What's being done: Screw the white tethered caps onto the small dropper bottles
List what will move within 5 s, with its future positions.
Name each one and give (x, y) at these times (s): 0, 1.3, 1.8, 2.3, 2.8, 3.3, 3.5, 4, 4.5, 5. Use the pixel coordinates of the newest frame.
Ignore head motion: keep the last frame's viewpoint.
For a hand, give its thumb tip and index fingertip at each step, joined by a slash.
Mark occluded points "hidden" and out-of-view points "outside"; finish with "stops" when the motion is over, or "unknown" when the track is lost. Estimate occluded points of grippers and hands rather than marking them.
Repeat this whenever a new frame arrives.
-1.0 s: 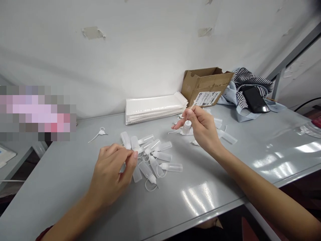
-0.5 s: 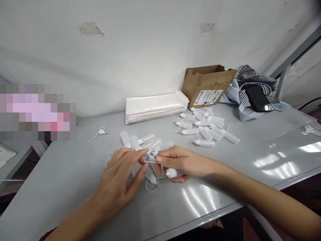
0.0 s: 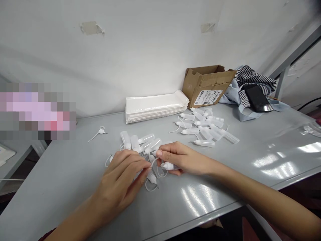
small dropper bottle with white tethered cap: (172, 166) (169, 170) (165, 170) (163, 171) (162, 171) (161, 168) hidden hidden hidden hidden
left hand: (145, 169)/(151, 169) (147, 174)/(155, 176) (147, 174)/(155, 178) (147, 175)/(156, 180) (147, 172)/(152, 173) (147, 169)/(154, 174) (148, 168)/(153, 174) (147, 166)/(152, 167) stops
right hand: (154, 154)/(160, 168) (151, 161)/(160, 170) (152, 160)/(159, 168) (151, 160)/(150, 162) (150, 158)/(151, 162) (151, 159)/(151, 159) (151, 157)/(151, 156) (152, 154)/(153, 153) stops

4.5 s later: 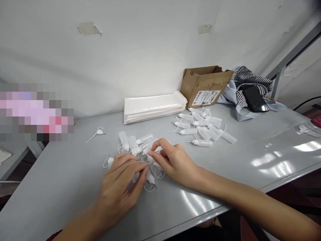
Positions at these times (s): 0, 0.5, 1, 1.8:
small dropper bottle with white tethered cap: hidden hidden (153, 145) (158, 158)
left hand: (146, 168)/(152, 170) (146, 168)/(151, 168) (136, 158)/(139, 160) (132, 154)/(135, 159)
right hand: (151, 154)/(152, 153) (151, 156)/(151, 155) (179, 129)/(179, 125) (188, 133)/(182, 131)

